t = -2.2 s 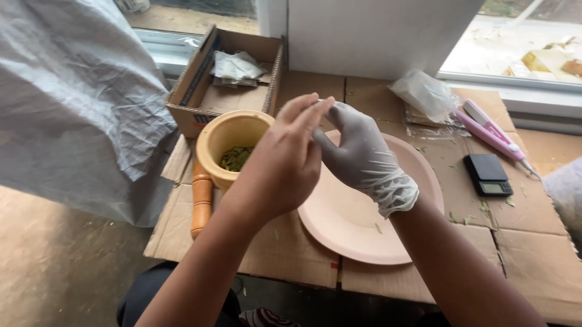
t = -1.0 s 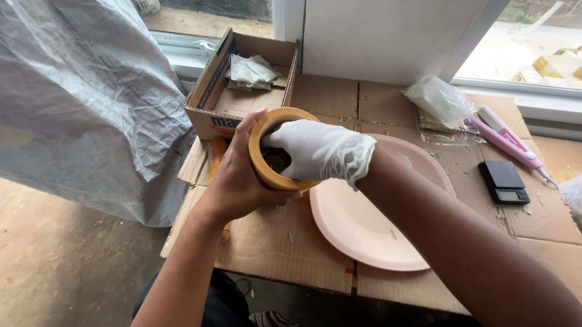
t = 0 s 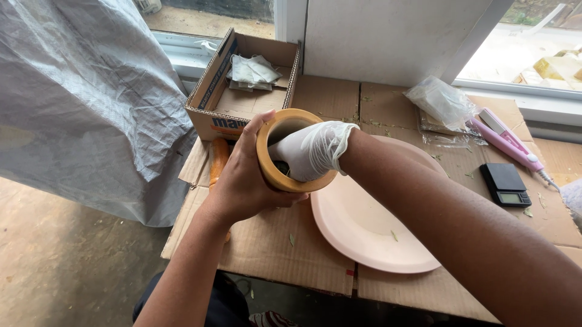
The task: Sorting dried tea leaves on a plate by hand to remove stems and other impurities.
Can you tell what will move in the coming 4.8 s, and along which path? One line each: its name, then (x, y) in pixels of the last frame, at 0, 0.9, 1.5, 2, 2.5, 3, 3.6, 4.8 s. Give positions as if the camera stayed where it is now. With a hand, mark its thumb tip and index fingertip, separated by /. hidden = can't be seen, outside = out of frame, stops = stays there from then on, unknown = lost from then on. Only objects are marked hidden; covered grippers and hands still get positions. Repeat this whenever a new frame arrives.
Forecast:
wooden mortar: (293, 154) (297, 163) (296, 163) (295, 164) (297, 161) (296, 160) (295, 160) (301, 164)
pile of dried tea leaves: (282, 167) (287, 167) (290, 155) (291, 152) (315, 116) (367, 157) (360, 193) (363, 203)
left hand: (304, 198)/(272, 115) (310, 202)/(273, 119) (310, 198)/(269, 118) (311, 197)/(268, 118) (310, 196)/(266, 118) (309, 195)/(264, 118) (307, 195)/(263, 117) (310, 207)/(280, 125)
right hand: (309, 193)/(291, 171) (292, 167)/(274, 155) (308, 155)/(277, 155) (307, 149)/(275, 149) (321, 120)/(294, 119) (379, 162)/(359, 164) (371, 196)/(357, 185) (308, 169)/(280, 163)

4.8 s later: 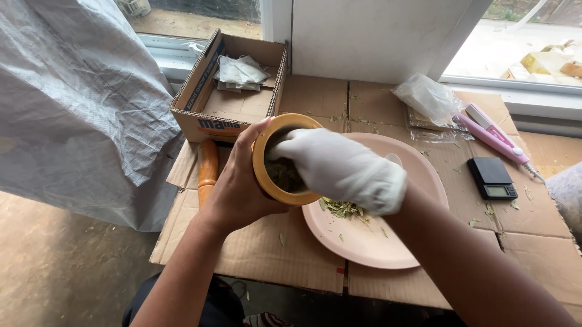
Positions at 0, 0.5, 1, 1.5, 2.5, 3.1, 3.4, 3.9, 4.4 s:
wooden mortar: (286, 162) (281, 155) (346, 121) (353, 113) (341, 113) (325, 128) (261, 156) (242, 154) (239, 154)
left hand: (298, 204)/(264, 123) (302, 200)/(249, 116) (382, 156)/(403, 162) (370, 139)/(420, 144) (380, 146)/(414, 152) (350, 159)/(362, 130) (298, 185)/(210, 132) (274, 179)/(186, 130) (347, 164)/(338, 137)
right hand: (294, 167)/(266, 161) (281, 153)/(260, 161) (397, 181)/(382, 179) (401, 185)/(382, 175) (364, 157)/(343, 134) (392, 173)/(374, 165) (307, 173)/(306, 132) (277, 170)/(271, 129) (370, 164)/(365, 127)

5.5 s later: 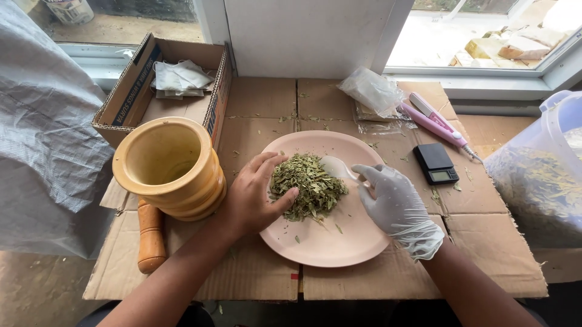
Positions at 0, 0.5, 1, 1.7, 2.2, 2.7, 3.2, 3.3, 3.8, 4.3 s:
pile of dried tea leaves: (307, 186) (307, 186) (307, 186) (309, 212) (309, 210) (308, 215) (317, 219) stops
white plastic spoon: (353, 174) (312, 158) (316, 152) (274, 143) (274, 140) (273, 139) (289, 149) (295, 152) (312, 171) (309, 180)
left hand: (295, 191)/(287, 156) (272, 172)/(278, 145) (301, 172)/(292, 140) (251, 148)/(254, 150) (247, 149)/(252, 149) (247, 149)/(252, 150) (263, 148)/(264, 150) (270, 149)/(269, 151) (295, 174)/(295, 165) (287, 173)/(287, 170)
right hand: (359, 191)/(354, 171) (323, 163)/(310, 158) (334, 159)/(324, 151) (310, 169)/(304, 151) (304, 166)/(292, 142) (311, 174)/(289, 171) (332, 181)/(304, 176) (340, 169)/(327, 153) (338, 180)/(330, 173) (335, 180)/(330, 176)

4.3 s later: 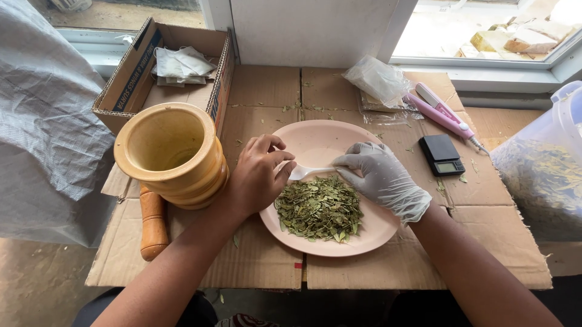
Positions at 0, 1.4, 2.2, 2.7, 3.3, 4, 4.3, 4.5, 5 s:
thin curved tea stem: hidden hidden hidden (332, 181) (334, 144) (319, 150) stops
left hand: (292, 163)/(291, 160) (318, 222)/(315, 217) (313, 193)/(311, 194) (314, 186)/(313, 185) (315, 203)/(310, 178) (316, 208)/(309, 201) (314, 201)/(307, 197) (312, 194)/(306, 194) (311, 192)/(310, 187)
right hand: (339, 171)/(334, 167) (340, 206)/(332, 196) (337, 197)/(332, 193) (343, 184)/(339, 179) (337, 143)/(337, 139) (329, 171)/(325, 164) (328, 206)/(321, 199) (331, 202)/(324, 197) (330, 193)/(323, 188)

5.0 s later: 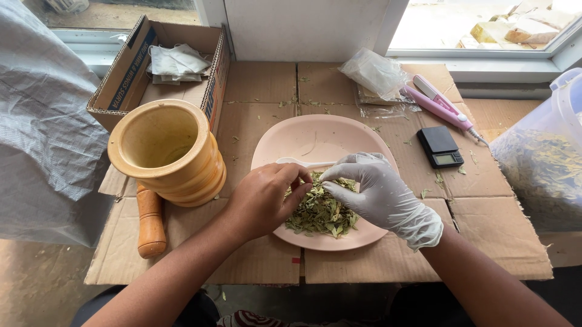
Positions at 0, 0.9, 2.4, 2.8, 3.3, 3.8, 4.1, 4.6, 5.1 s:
left hand: (307, 186)/(306, 182) (313, 198)/(309, 194) (306, 181)/(305, 177) (313, 204)/(310, 194) (325, 210)/(324, 199) (313, 209)/(312, 197) (314, 207)/(315, 192) (316, 208)/(317, 197) (321, 203)/(322, 191)
right hand: (326, 187)/(319, 182) (337, 140)/(336, 128) (327, 181)/(325, 177) (336, 142)/(334, 139) (340, 141)/(338, 128) (334, 192)/(329, 189) (334, 214)/(335, 210) (335, 203)/(336, 197) (333, 198)/(337, 196)

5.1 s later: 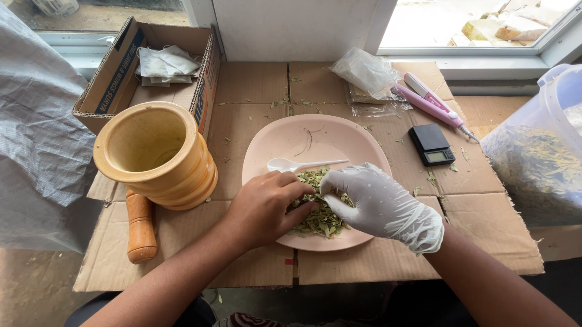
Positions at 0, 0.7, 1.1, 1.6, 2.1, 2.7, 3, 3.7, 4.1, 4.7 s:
left hand: (313, 204)/(314, 192) (306, 192)/(305, 187) (310, 199)/(308, 189) (307, 197)/(309, 187) (300, 186)/(300, 184) (303, 185)/(305, 182) (303, 184)/(304, 181) (301, 176)/(303, 173) (286, 194)/(291, 179) (292, 194)/(293, 182)
right hand: (326, 199)/(329, 197) (324, 194)/(321, 192) (325, 195)/(325, 195) (322, 195)/(323, 191) (332, 196)/(328, 193) (321, 186)/(308, 171) (322, 186)/(314, 181) (309, 175)/(304, 167) (323, 139)/(320, 126) (340, 183)/(329, 175)

